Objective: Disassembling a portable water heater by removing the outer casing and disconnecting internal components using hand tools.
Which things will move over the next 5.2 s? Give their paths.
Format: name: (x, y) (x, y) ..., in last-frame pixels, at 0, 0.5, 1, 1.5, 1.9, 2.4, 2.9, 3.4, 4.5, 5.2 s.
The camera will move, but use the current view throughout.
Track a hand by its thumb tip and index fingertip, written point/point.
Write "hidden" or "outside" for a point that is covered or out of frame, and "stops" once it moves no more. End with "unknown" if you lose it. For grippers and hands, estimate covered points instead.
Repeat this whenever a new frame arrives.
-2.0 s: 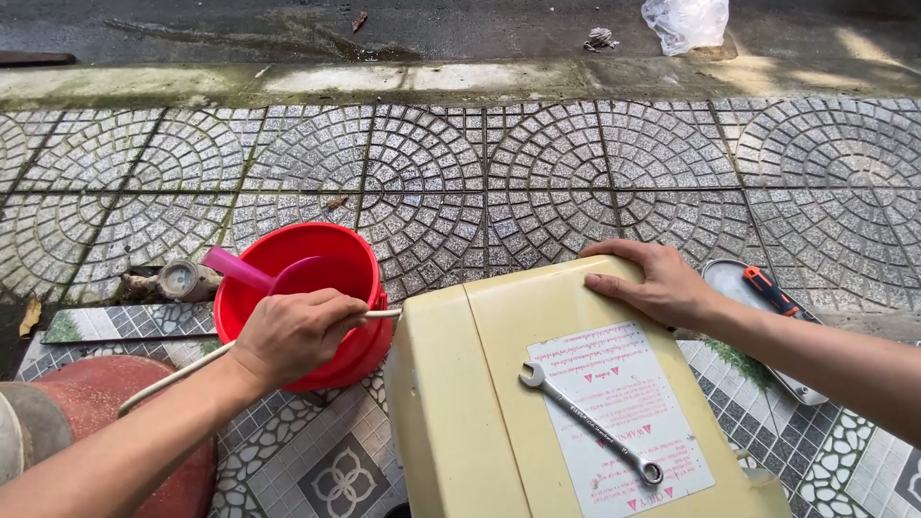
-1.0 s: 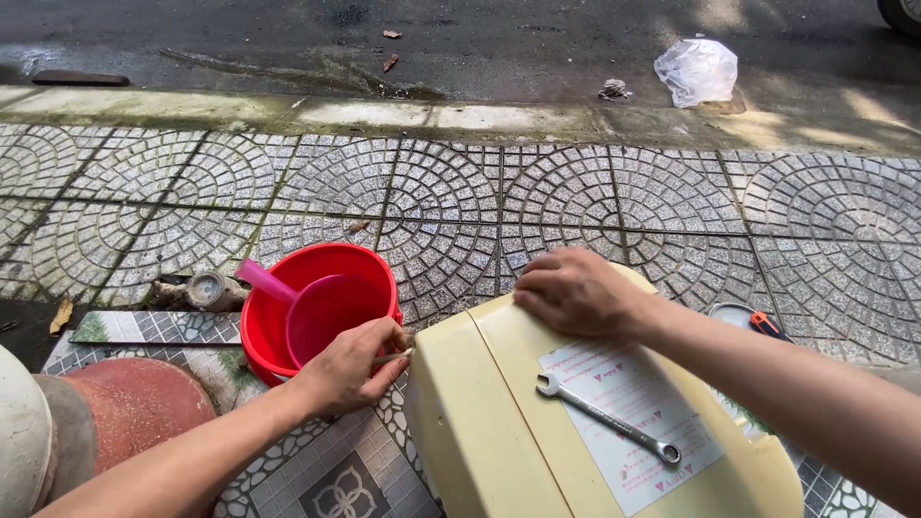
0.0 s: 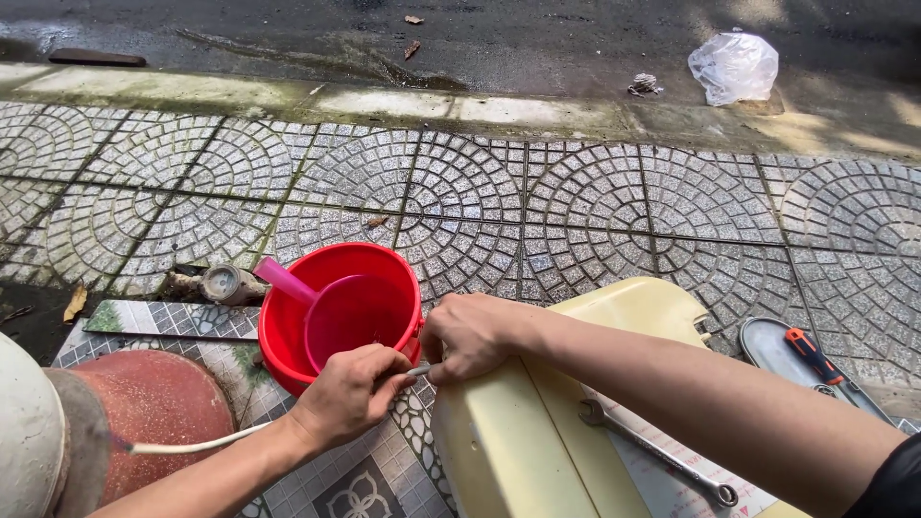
white electrical cable with green wire end: (268, 427) (419, 363) (424, 362) (344, 448) (367, 419) (407, 368) (362, 423) (405, 319) (442, 306) (239, 356)
cream portable water heater: (597, 427) (597, 427) (618, 463) (617, 468) (612, 454) (613, 440) (610, 418) (602, 421) stops
left hand: (411, 380)/(406, 374) (417, 372)/(404, 390) (424, 366)/(422, 355) (431, 358)/(430, 376) (445, 325)/(440, 351) (475, 299)/(475, 281) (435, 325)/(439, 313) (417, 321)/(416, 311) (444, 314)/(447, 301) (199, 383)/(226, 378)
right hand: (432, 375)/(437, 370) (423, 359)/(433, 355) (428, 344)/(461, 342) (418, 395)/(434, 349) (549, 322)/(558, 288) (713, 343)/(716, 312) (682, 298)/(691, 273) (711, 329)/(705, 318) (718, 270)/(717, 251) (550, 355)/(536, 281)

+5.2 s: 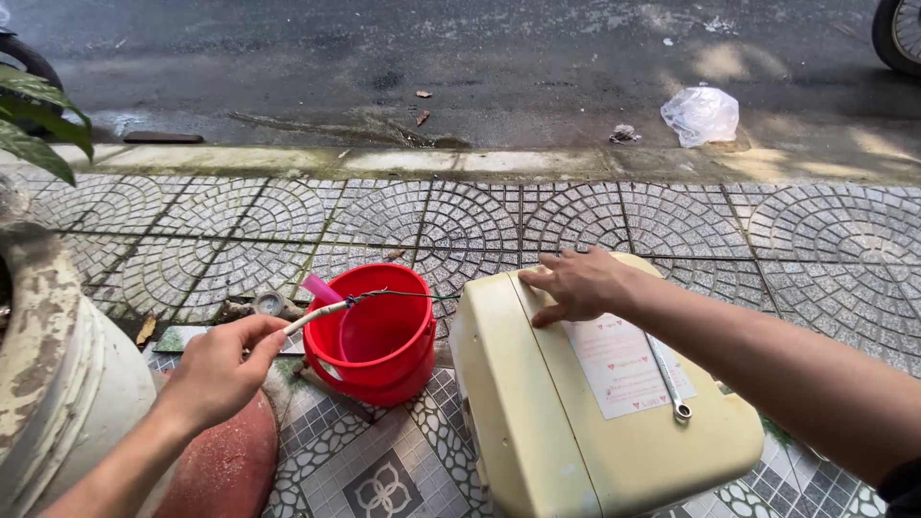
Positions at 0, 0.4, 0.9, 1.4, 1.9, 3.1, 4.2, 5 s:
white electrical cable with green wire end: (305, 319) (378, 275) (518, 259) (547, 381) (552, 380) (555, 382) (579, 381) (580, 382)
left hand: (281, 334)/(295, 338) (332, 318)/(348, 271) (499, 296)/(503, 267) (518, 255)/(515, 243) (513, 259)/(522, 231) (503, 246)/(501, 250) (537, 255)/(525, 260) (545, 259)/(543, 230)
right hand: (529, 324)/(518, 274) (432, 290)/(428, 195) (566, 237)/(550, 238) (543, 225)/(542, 266) (517, 243)/(526, 297) (508, 245)/(516, 280) (539, 261)/(542, 276) (545, 240)/(541, 275)

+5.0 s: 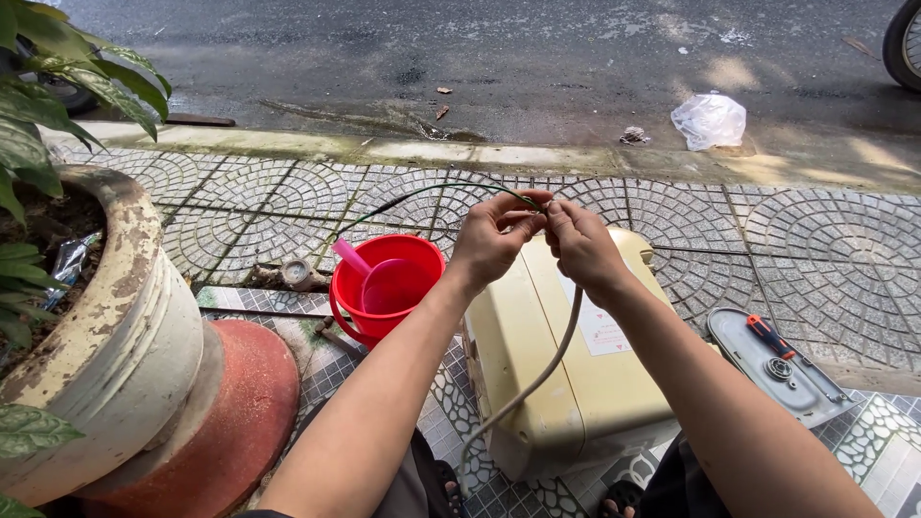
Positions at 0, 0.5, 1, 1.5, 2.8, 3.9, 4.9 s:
white electrical cable with green wire end: (573, 319) (594, 332) (573, 333) (451, 329) (376, 345) (383, 351) (385, 346)
left hand: (551, 217)/(550, 194) (550, 213)/(546, 207) (537, 208)/(531, 211) (422, 141)/(447, 136) (412, 264)/(422, 265) (458, 263)/(464, 259) (469, 273)/(479, 264)
right hand: (552, 201)/(547, 230) (553, 203)/(550, 237) (540, 213)/(526, 240) (506, 317)/(508, 312) (611, 255)/(637, 270) (652, 250)/(649, 265) (658, 283)/(651, 284)

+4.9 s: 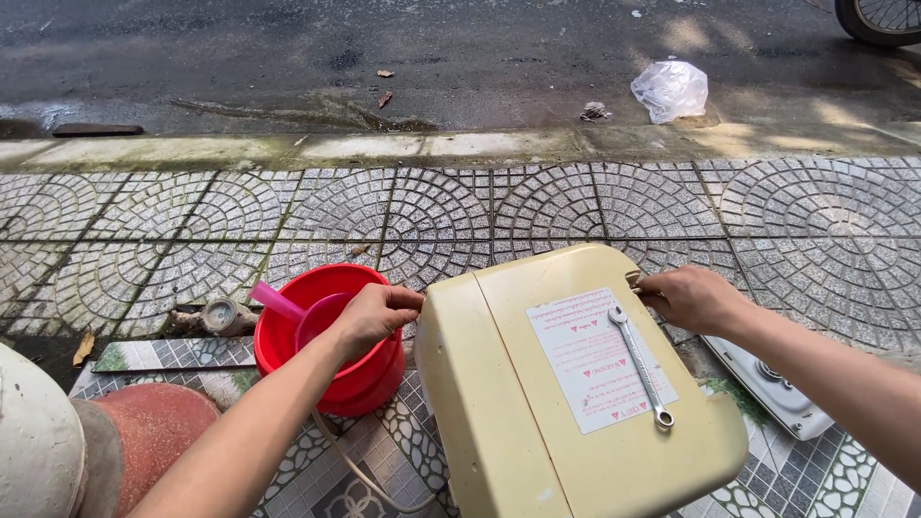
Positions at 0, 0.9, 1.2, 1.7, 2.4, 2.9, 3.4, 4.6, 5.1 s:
white electrical cable with green wire end: (322, 426) (330, 432) (332, 427) (344, 410) (347, 395) (383, 386) (378, 382) (361, 392) (362, 402)
left hand: (421, 314)/(433, 300) (428, 309)/(435, 302) (421, 309)/(424, 297) (417, 319)/(406, 292) (371, 354)/(380, 331) (427, 302)/(423, 297) (423, 303)/(429, 295) (420, 302)/(427, 294) (419, 305)/(416, 295)
right hand: (646, 299)/(638, 300) (644, 301)/(644, 300) (647, 300)/(639, 295) (435, 301)/(436, 296) (414, 310)/(415, 310) (419, 307)/(411, 303) (537, 273)/(542, 257) (566, 273)/(597, 260) (565, 275)/(611, 274)

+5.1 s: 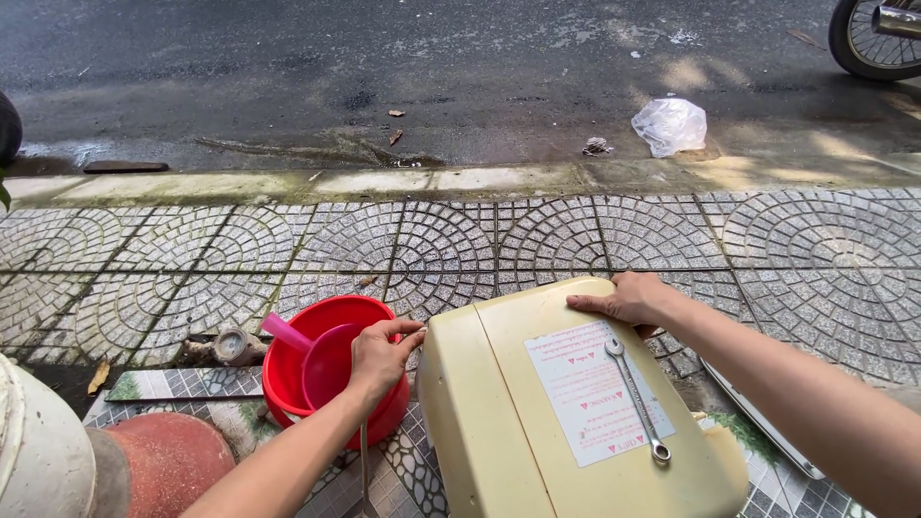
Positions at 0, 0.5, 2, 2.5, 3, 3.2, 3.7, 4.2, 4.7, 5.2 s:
white electrical cable with green wire end: (364, 435) (414, 334) (359, 412) (266, 377) (333, 400) (324, 448) (364, 411) (275, 385) (370, 411) (350, 438)
left hand: (421, 338)/(419, 328) (414, 334)/(419, 334) (420, 350)/(420, 336) (420, 332)/(417, 345) (418, 336)/(420, 340) (416, 334)/(419, 342) (426, 345)/(417, 332) (412, 330)/(416, 340) (426, 358)/(415, 340) (415, 337)/(419, 336)
right hand: (562, 309)/(609, 307) (572, 304)/(614, 301) (624, 325)/(622, 304) (644, 346)/(641, 325) (642, 343)/(638, 326) (636, 340)/(637, 321) (637, 346)/(641, 323) (684, 285)/(673, 256) (497, 322)/(500, 301) (476, 330)/(478, 304)

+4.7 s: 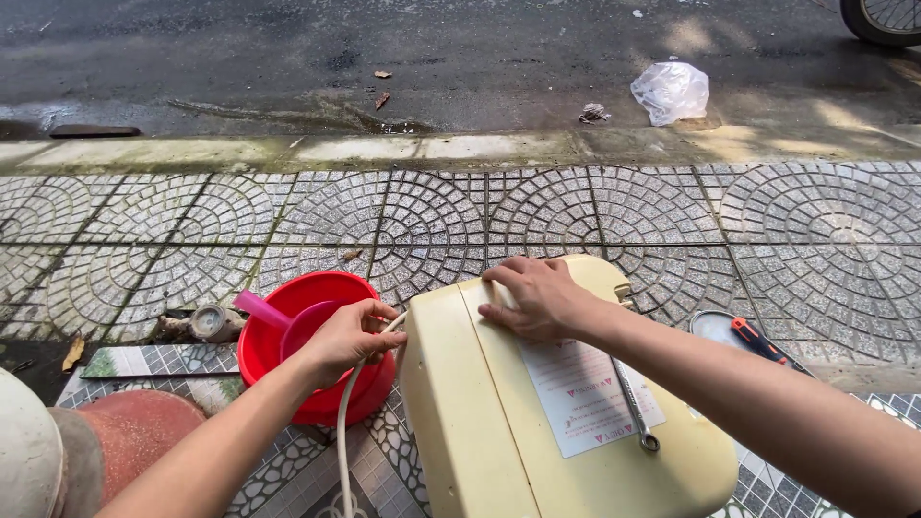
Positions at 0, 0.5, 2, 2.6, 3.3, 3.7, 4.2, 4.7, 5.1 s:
white electrical cable with green wire end: (347, 394) (326, 421) (379, 331) (317, 406) (216, 408) (385, 324) (318, 400) (294, 436) (396, 319)
left hand: (406, 339)/(395, 319) (395, 317)/(399, 316) (376, 346)/(371, 337) (378, 325)/(383, 332) (378, 317)/(377, 349) (390, 333)/(383, 323) (389, 320)/(388, 346) (391, 318)/(396, 316) (390, 317)/(386, 346)
right hand: (480, 303)/(485, 280) (458, 311)/(461, 283) (462, 308)/(462, 281) (422, 346)/(413, 296) (420, 348)/(412, 299) (422, 347)/(416, 298) (420, 347)/(414, 299) (421, 348)/(415, 302) (617, 286)/(614, 281)

